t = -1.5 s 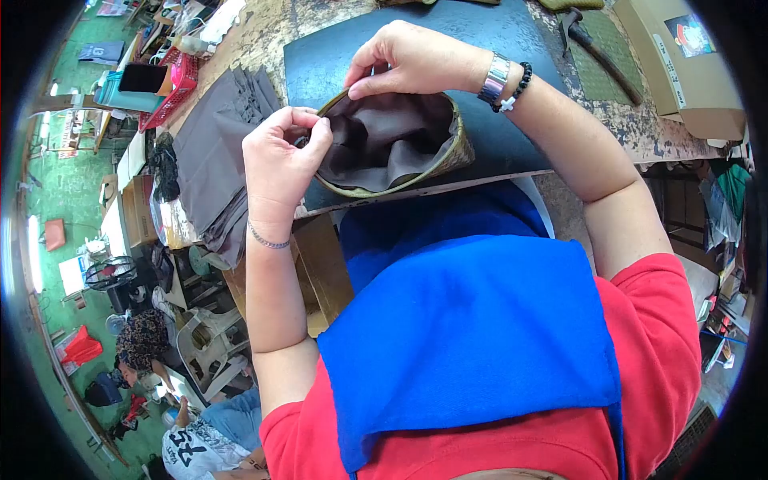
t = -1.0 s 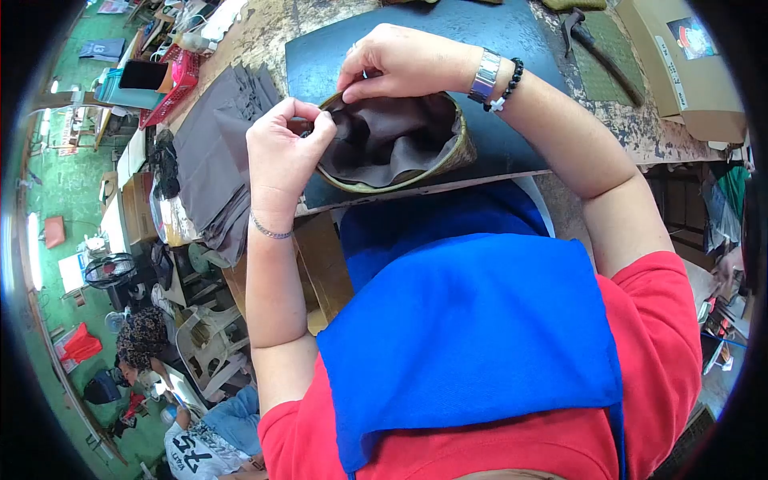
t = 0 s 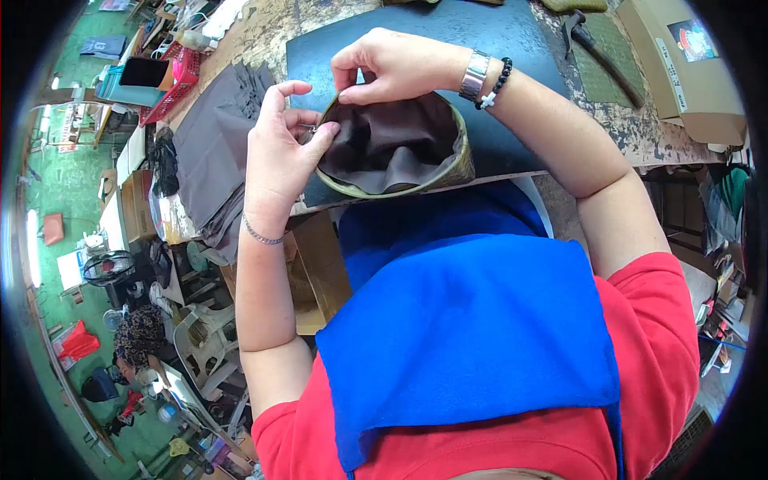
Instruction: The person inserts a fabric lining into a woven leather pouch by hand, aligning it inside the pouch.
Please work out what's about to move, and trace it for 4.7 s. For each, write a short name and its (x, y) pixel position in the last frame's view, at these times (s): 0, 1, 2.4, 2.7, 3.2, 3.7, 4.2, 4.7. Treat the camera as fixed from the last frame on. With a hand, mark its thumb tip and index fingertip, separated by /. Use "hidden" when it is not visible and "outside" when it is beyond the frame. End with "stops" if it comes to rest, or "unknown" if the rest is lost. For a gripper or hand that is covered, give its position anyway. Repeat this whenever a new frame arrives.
olive woven leather pouch with dark lining: (394, 144) (371, 82) (379, 121) (378, 114) (386, 114) stops
left hand: (334, 127)/(307, 94) (335, 112)/(300, 80) (330, 106)/(317, 67) (335, 90)/(325, 58) (340, 86)/(338, 41) (352, 80)/(352, 44) (357, 69)/(356, 34) (366, 68)/(364, 31)
right hand: (342, 99)/(343, 93) (433, 55)/(435, 36) (353, 80)/(360, 74) (370, 81)/(378, 71) (376, 59)/(392, 50) (378, 62)/(395, 53) (393, 53)/(405, 49) (395, 53)/(406, 50)

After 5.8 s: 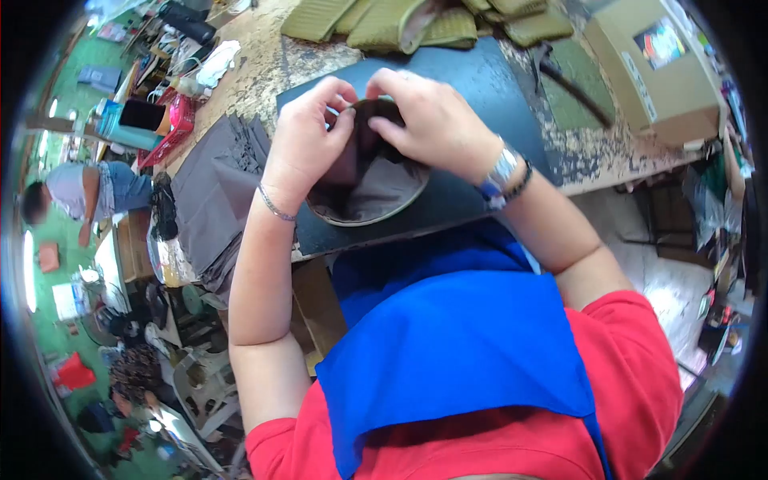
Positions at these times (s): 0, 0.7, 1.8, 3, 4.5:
olive woven leather pouch with dark lining: (368, 170) (348, 167) (353, 165) (364, 180) (277, 233)
left hand: (345, 114)/(349, 99) (301, 142)/(310, 128) (315, 121)/(309, 109) (331, 123)/(325, 122) (298, 266)/(283, 253)
right hand: (381, 117)/(384, 98) (346, 103)/(322, 102) (321, 104)/(325, 87) (344, 120)/(329, 104) (318, 270)/(312, 253)

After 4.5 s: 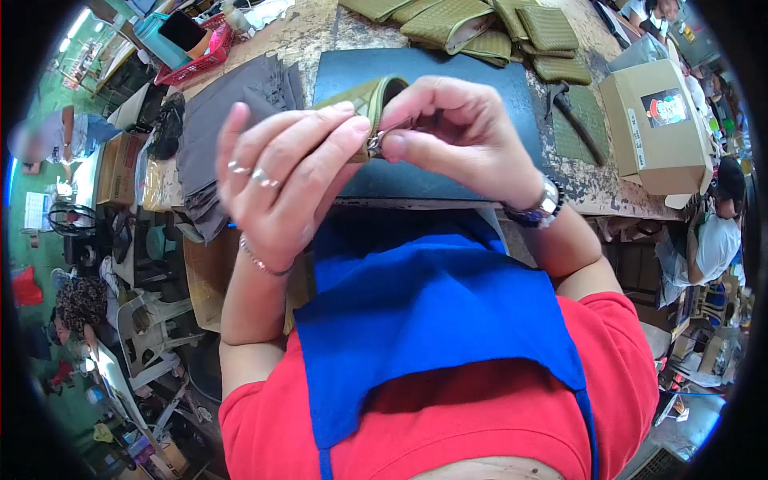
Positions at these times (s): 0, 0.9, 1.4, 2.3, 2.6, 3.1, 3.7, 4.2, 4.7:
olive woven leather pouch with dark lining: (360, 110) (350, 144) (352, 127) (376, 113) (381, 113) (379, 113) (391, 104) (408, 113) (233, 292)
left hand: (357, 152)/(361, 127) (350, 202)/(349, 184) (340, 186)/(334, 161) (349, 158)/(353, 133) (351, 167)/(354, 141) (353, 165)/(355, 137) (357, 156)/(364, 132) (325, 170)/(323, 145) (188, 282)/(183, 282)
right hand: (387, 148)/(382, 137) (379, 194)/(379, 190) (360, 173)/(362, 171) (381, 158)/(384, 153) (374, 163)/(381, 165) (372, 159)/(366, 164) (377, 158)/(391, 156) (367, 158)/(380, 157) (441, 23)/(454, 23)

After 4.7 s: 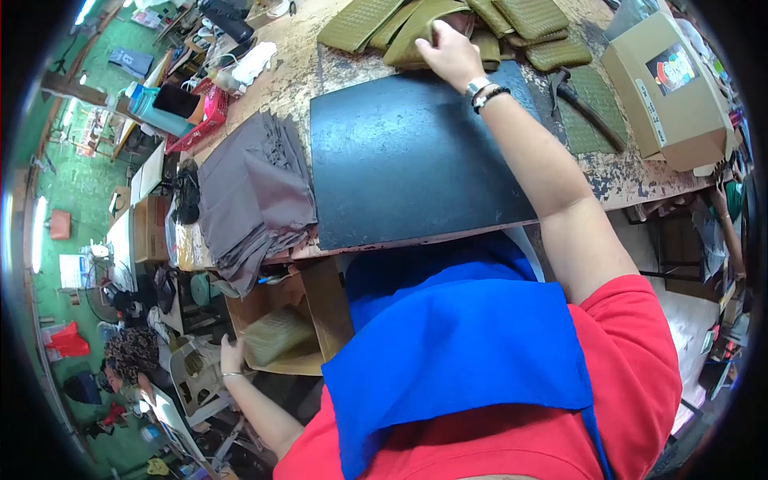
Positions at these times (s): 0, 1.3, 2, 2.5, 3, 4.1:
olive woven leather pouch: (422, 34) (383, 197) (385, 199) (386, 202) (388, 200) (364, 140)
left hand: (231, 332)/(227, 332) (331, 153)/(330, 137) (340, 163)/(335, 158) (354, 168)/(334, 151) (344, 162)/(328, 143) (261, 157)/(230, 157)
right hand: (414, 43)/(429, 37) (361, 159)/(352, 143) (366, 160)/(360, 160) (372, 166)/(366, 162) (339, 148)/(336, 129) (392, 104)/(384, 73)

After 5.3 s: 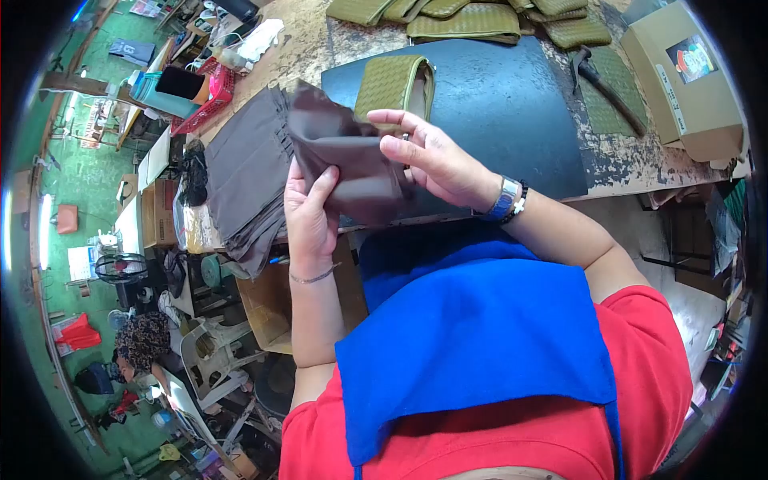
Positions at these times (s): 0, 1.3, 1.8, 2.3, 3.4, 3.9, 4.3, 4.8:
olive woven leather pouch: (394, 89) (394, 89) (394, 89) (394, 89) (398, 155) stops
dark brown fabric lining: (346, 158) (383, 135) (381, 134) (458, 117) (358, 82) (371, 112) (390, 142) (392, 137)
left hand: (333, 167)/(319, 138) (381, 161)/(374, 138) (331, 121)/(335, 106) (471, 82)/(440, 40) (342, 113)/(342, 93) (358, 112)/(344, 113) (362, 115)/(347, 113) (356, 117)/(345, 111)
right hand: (379, 148)/(365, 127) (380, 157)/(380, 136) (425, 126)/(418, 109) (565, 85)/(481, 68) (380, 82)/(355, 57) (381, 146)/(386, 140) (379, 113)/(363, 93) (376, 114)/(370, 92)

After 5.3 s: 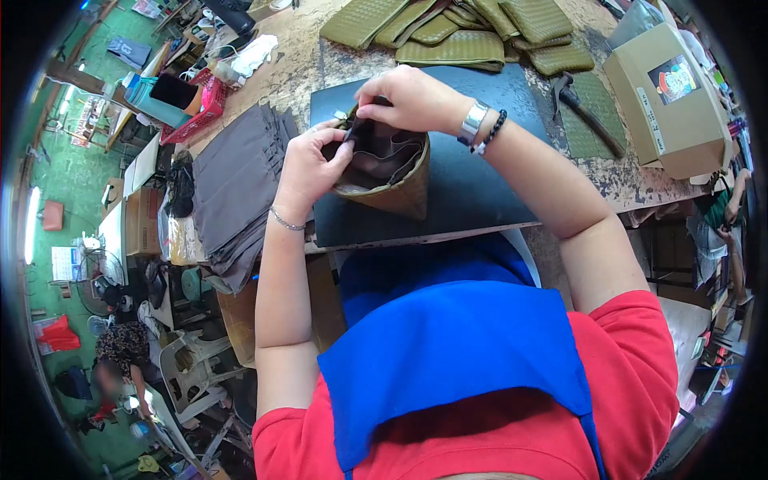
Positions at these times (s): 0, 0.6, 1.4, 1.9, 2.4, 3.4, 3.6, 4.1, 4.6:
olive woven leather pouch: (382, 170) (381, 172) (379, 172) (384, 176) (379, 125) (391, 194) stops
dark brown fabric lining: (379, 154) (376, 153) (374, 156) (379, 164) (373, 115) (374, 178) stops
left hand: (349, 145)/(345, 137) (340, 136)/(335, 138) (338, 134)/(330, 145) (346, 134)/(328, 127) (334, 133)/(319, 109) (364, 172)/(335, 166) (360, 169)/(334, 162) (350, 173)/(347, 166) (348, 174)/(343, 169)
right hand: (366, 114)/(368, 108) (361, 120)/(364, 111) (357, 124)/(365, 113) (363, 129)/(350, 105) (418, 113)/(418, 68) (385, 159)/(389, 150) (386, 161)/(386, 149) (377, 159)/(383, 151) (371, 154)/(376, 146)

